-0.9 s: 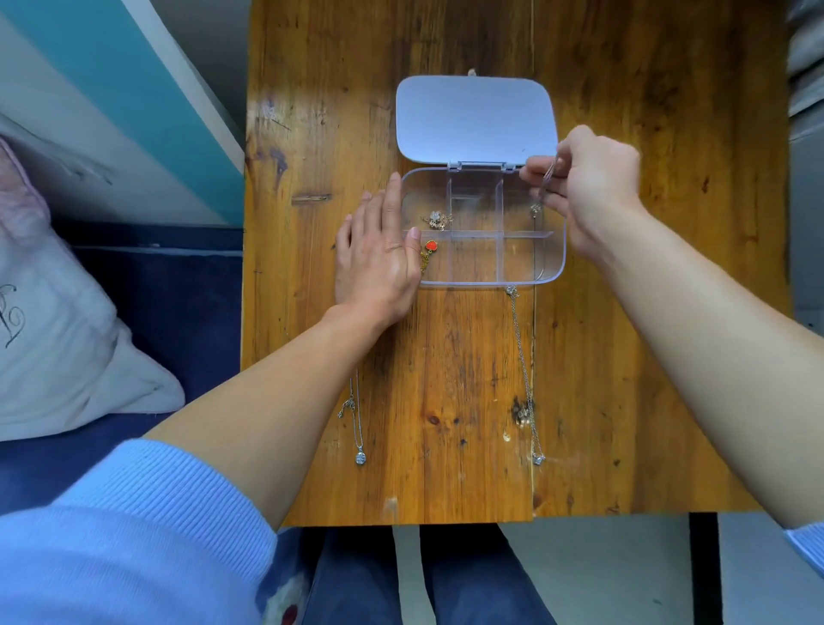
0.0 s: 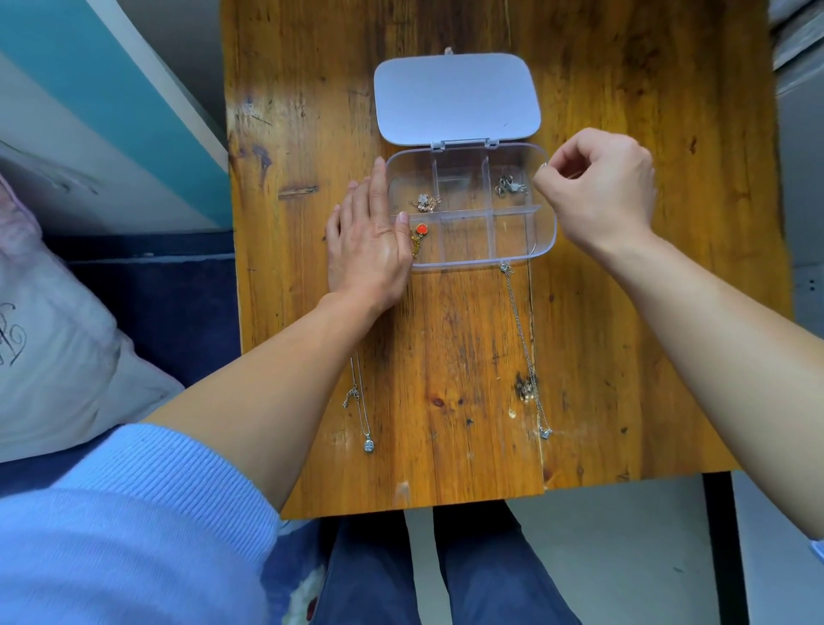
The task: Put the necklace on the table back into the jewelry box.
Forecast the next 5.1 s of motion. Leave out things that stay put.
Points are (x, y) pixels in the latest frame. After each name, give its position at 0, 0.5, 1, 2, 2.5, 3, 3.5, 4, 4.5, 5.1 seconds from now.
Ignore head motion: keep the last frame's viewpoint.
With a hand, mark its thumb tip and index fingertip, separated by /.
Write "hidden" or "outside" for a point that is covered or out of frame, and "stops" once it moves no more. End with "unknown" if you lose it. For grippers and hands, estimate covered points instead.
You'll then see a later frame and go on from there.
silver chain necklace with small charm: (524, 348) (524, 348) (518, 327) (541, 228) (515, 234) stops
thin necklace with round pendant: (357, 390) (357, 390) (357, 390) (357, 390) (357, 390) (357, 390) (346, 369) (346, 384) (410, 375) (498, 332)
left hand: (398, 210)/(373, 157) (396, 210)/(371, 157) (398, 212)/(373, 157) (395, 213)/(372, 158) (396, 213)/(371, 158) (345, 287)/(334, 286) (351, 280)/(342, 289) (348, 291)/(350, 286) (389, 380)/(385, 372) (401, 301)/(403, 313)
right hand: (548, 162)/(547, 170) (536, 268)/(545, 276) (524, 336)/(532, 353) (564, 165)/(567, 172) (535, 218)/(530, 229) (424, 384)/(427, 382) (378, 439)/(386, 444) (377, 437)/(381, 443) (468, 373)/(469, 360) (590, 360)/(589, 353)

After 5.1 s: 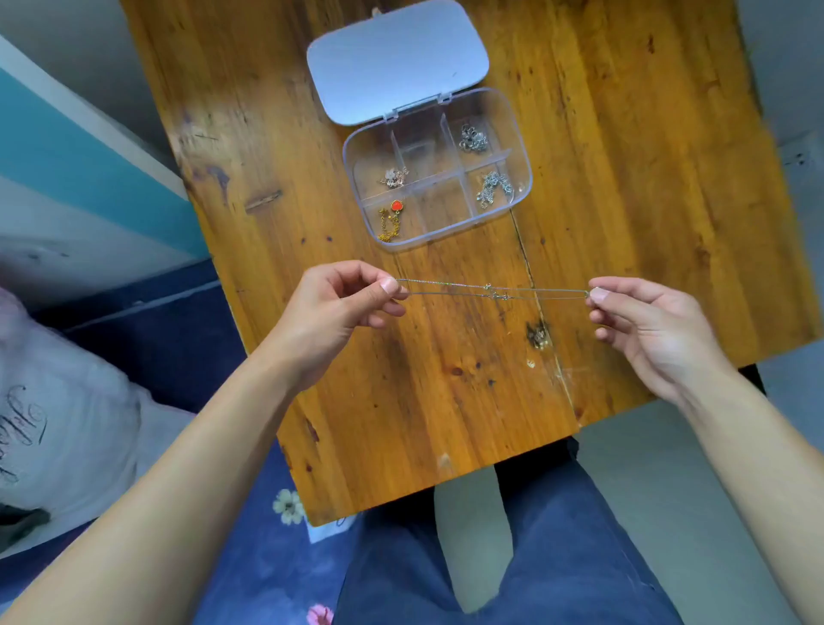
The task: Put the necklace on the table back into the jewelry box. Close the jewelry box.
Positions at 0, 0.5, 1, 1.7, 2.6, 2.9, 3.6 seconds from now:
thin necklace with round pendant: (494, 290) (718, 152) (738, 162) (721, 128) stops
clear jewelry box with white lid: (426, 134) (426, 134) (426, 134) (426, 134) (419, 124) (436, 139) (447, 167)
left hand: (391, 284)/(397, 295) (632, 81)/(640, 85) (706, 65)/(697, 72) (533, 55)/(521, 65) (348, 184)/(360, 190) (347, 185)/(361, 192) (382, 143)/(336, 127)
right hand: (592, 293)/(589, 287) (759, 236)/(760, 229) (742, 243)/(743, 242) (635, 189)/(638, 184) (471, 43)/(467, 17) (512, 68)/(498, 51) (534, 166)/(508, 131)

